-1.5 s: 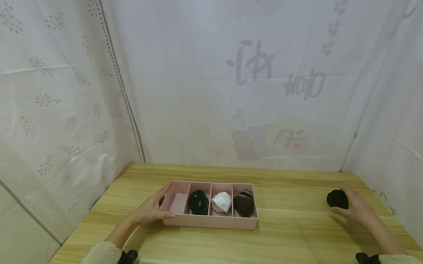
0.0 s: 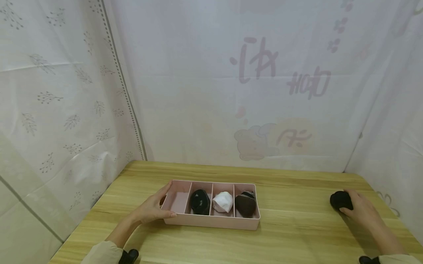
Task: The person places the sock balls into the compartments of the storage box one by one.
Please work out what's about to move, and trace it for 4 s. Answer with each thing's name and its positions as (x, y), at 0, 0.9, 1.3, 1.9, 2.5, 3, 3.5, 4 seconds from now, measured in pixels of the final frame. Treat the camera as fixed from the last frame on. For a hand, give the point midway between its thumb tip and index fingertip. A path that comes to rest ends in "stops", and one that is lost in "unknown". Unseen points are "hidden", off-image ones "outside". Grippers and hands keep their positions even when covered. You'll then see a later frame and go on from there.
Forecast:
plain black sock ball: (341, 201) (341, 201) (332, 193) (298, 178) (253, 172) (219, 176) (195, 183) (180, 193)
right hand: (340, 200) (341, 200) (331, 194) (297, 179) (251, 173) (216, 176) (191, 184) (174, 193)

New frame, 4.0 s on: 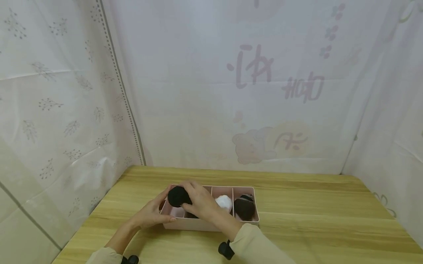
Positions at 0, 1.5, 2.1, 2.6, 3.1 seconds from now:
plain black sock ball: (179, 197) (173, 203) (172, 208) stops
right hand: (174, 196) (168, 202) (167, 208) (167, 213) (170, 207)

